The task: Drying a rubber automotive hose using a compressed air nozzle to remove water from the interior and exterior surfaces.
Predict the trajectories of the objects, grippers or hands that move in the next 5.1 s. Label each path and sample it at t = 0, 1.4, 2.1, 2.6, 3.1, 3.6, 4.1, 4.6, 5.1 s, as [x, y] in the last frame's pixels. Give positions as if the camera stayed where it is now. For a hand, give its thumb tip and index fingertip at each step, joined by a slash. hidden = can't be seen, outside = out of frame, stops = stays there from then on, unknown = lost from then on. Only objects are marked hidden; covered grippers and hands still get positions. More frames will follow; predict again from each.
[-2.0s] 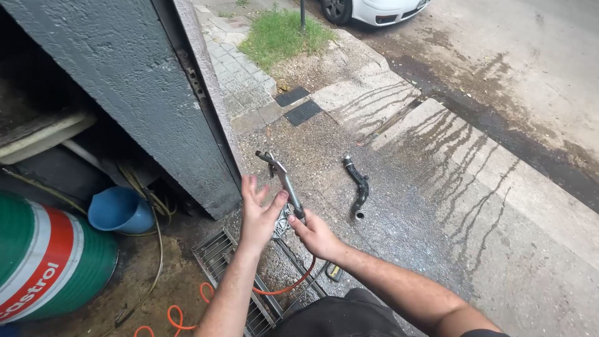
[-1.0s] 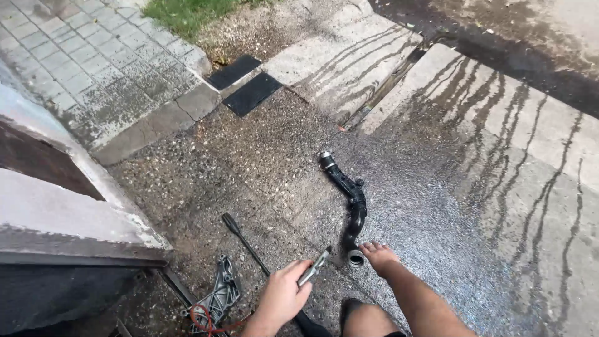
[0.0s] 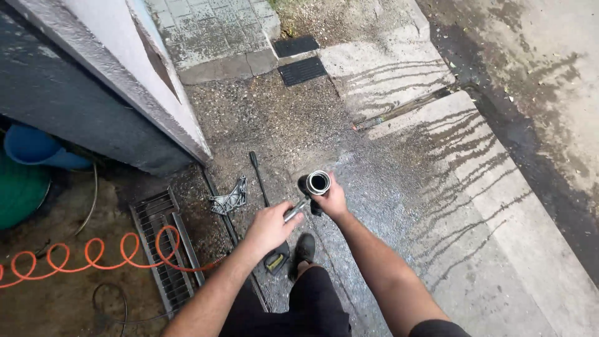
black rubber automotive hose with metal ends: [314, 190] [303, 218] [277, 238] [303, 241] [296, 271] [286, 272] [299, 260] [297, 264] [298, 267]
metal air blow gun on orange coiled line: [294, 211] [272, 257] [218, 287] [231, 300] [240, 294] [237, 294] [245, 292] [230, 288] [231, 281]
left hand: [298, 217]/[293, 211] [286, 271]/[277, 268] [230, 301]/[225, 302] [238, 315]/[231, 310] [255, 312]/[248, 302] [251, 314]/[245, 302] [260, 311]/[258, 300] [242, 300]/[238, 295] [245, 297]/[240, 292]
right hand: [309, 193]/[323, 177] [331, 195]/[333, 192] [307, 227]/[304, 215] [278, 256]/[303, 219] [286, 254]/[315, 224] [274, 261]/[299, 225] [313, 231]/[315, 215] [321, 229]/[312, 205] [317, 236]/[307, 211]

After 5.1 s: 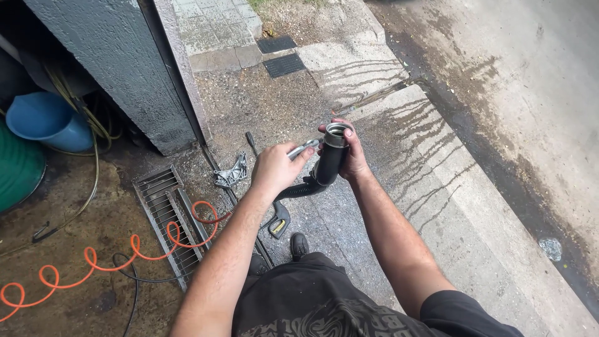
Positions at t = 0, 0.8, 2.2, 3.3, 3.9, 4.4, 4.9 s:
black rubber automotive hose with metal ends: [324, 174] [334, 169] [313, 171] [330, 158] [344, 156] [350, 151] [344, 151]
metal air blow gun on orange coiled line: [300, 149] [303, 193] [292, 170] [290, 194] [319, 176] [320, 178] [308, 184]
left hand: [313, 152]/[304, 161] [311, 200]/[301, 200] [317, 183]/[301, 163] [289, 208]/[292, 195] [329, 179]/[314, 191] [327, 184]/[313, 193] [316, 192]/[304, 197]
right hand: [346, 130]/[335, 120] [373, 94]/[352, 101] [351, 107]/[321, 114] [334, 147]/[324, 141] [351, 144]/[338, 139] [353, 143]/[344, 137] [346, 141]/[340, 136]

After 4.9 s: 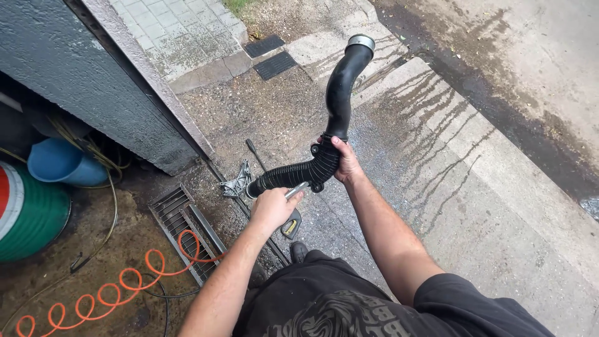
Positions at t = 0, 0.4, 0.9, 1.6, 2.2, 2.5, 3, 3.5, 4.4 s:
black rubber automotive hose with metal ends: [330, 150] [312, 161] [314, 172] [312, 175] [313, 179] [313, 180] [309, 179] [309, 179] [320, 184]
metal air blow gun on orange coiled line: [295, 190] [264, 194] [263, 213] [265, 218] [269, 221] [271, 223] [258, 227] [218, 210] [217, 214]
left hand: [303, 197]/[294, 203] [272, 201]/[267, 207] [270, 221]/[262, 223] [269, 226]/[262, 228] [273, 229]/[266, 230] [273, 232]/[269, 232] [260, 237]/[256, 238] [222, 220]/[218, 227] [224, 221]/[220, 235]
right hand: [331, 140]/[325, 135] [312, 153]/[309, 148] [319, 159]/[312, 158] [319, 163]/[310, 162] [320, 167]/[311, 166] [319, 170]/[310, 169] [319, 168]/[307, 168] [318, 167]/[307, 166] [328, 175]/[316, 172]

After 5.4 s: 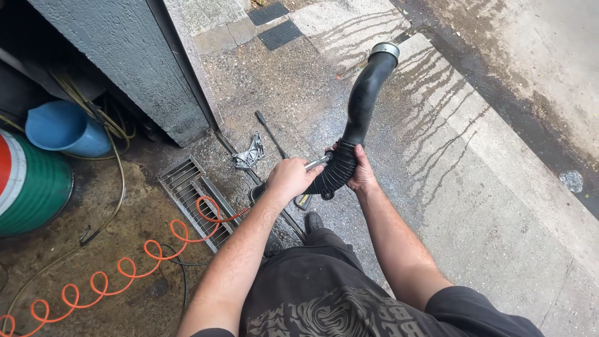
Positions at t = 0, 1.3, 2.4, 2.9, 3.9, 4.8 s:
black rubber automotive hose with metal ends: [345, 154] [339, 154] [335, 141] [334, 147] stops
metal air blow gun on orange coiled line: [315, 164] [320, 160] [313, 151] [310, 160] [321, 157] [276, 150]
left hand: [322, 170]/[313, 177] [324, 166]/[313, 171] [319, 160]/[308, 164] [314, 164]/[303, 170] [324, 164]/[313, 164] [279, 161]/[266, 167]
right hand: [357, 145]/[338, 141] [346, 144]/[331, 142] [322, 154]/[345, 138] [325, 161]/[346, 142] stops

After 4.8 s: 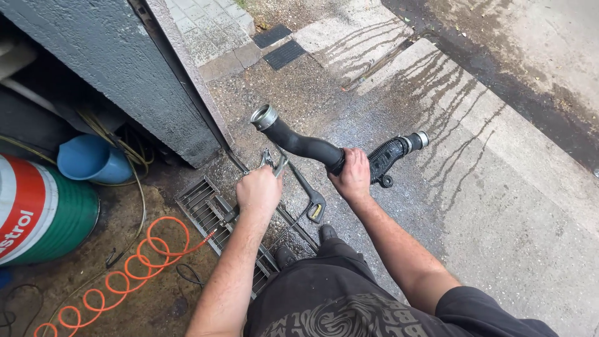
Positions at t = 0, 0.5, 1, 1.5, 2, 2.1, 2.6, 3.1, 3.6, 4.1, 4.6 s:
black rubber automotive hose with metal ends: [335, 158] [332, 159] [298, 165] [295, 171] [329, 121] [330, 119] [337, 120] [346, 117] [350, 115] [352, 122] [353, 127]
metal air blow gun on orange coiled line: [280, 167] [285, 163] [267, 158] [272, 128] [292, 181] [292, 175] [296, 145] [300, 164] [303, 179] [291, 161] [293, 158]
left hand: [283, 177]/[272, 184] [298, 173]/[283, 172] [300, 153]/[274, 154] [299, 146]/[279, 137] [301, 180]/[293, 189] [303, 174]/[291, 189] [308, 146]/[297, 161] [307, 168]/[297, 178] [313, 182]/[303, 192] [300, 163]/[290, 175] [301, 162]/[293, 174]
right hand: [332, 172]/[345, 150] [327, 172]/[341, 150] [298, 188]/[311, 156] [292, 206]/[280, 183] [307, 139]/[311, 136] [309, 136]/[313, 130] [312, 137]/[315, 129] [329, 129]/[332, 122] [334, 125]/[339, 118] [336, 132]/[342, 126] [337, 137]/[345, 129]

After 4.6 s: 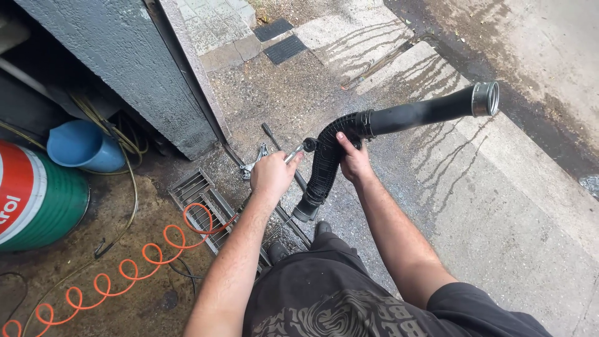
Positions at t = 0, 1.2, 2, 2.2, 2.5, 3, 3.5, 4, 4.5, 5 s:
black rubber automotive hose with metal ends: [354, 124] [365, 104] [375, 99] [376, 97] [375, 96] [379, 96] [378, 102] [376, 106] [372, 110] [371, 112]
metal air blow gun on orange coiled line: [293, 154] [312, 141] [324, 175] [323, 179] [324, 179] [342, 173] [339, 174] [346, 164] [344, 156] [346, 145]
left hand: [302, 158]/[293, 170] [323, 146]/[311, 156] [332, 178]/[320, 189] [332, 183]/[320, 193] [328, 184]/[319, 192] [349, 176]/[335, 184] [347, 178]/[333, 186] [355, 165]/[342, 175] [354, 156]/[340, 168] [355, 147]/[341, 156]
right hand: [338, 134]/[345, 127] [351, 111]/[355, 105] [360, 107]/[363, 102] [361, 104]/[366, 100] [360, 102]/[365, 100] [364, 101]/[371, 100] [364, 111]/[371, 110] [358, 110]/[366, 110] [356, 116]/[363, 114] [356, 118]/[361, 115]

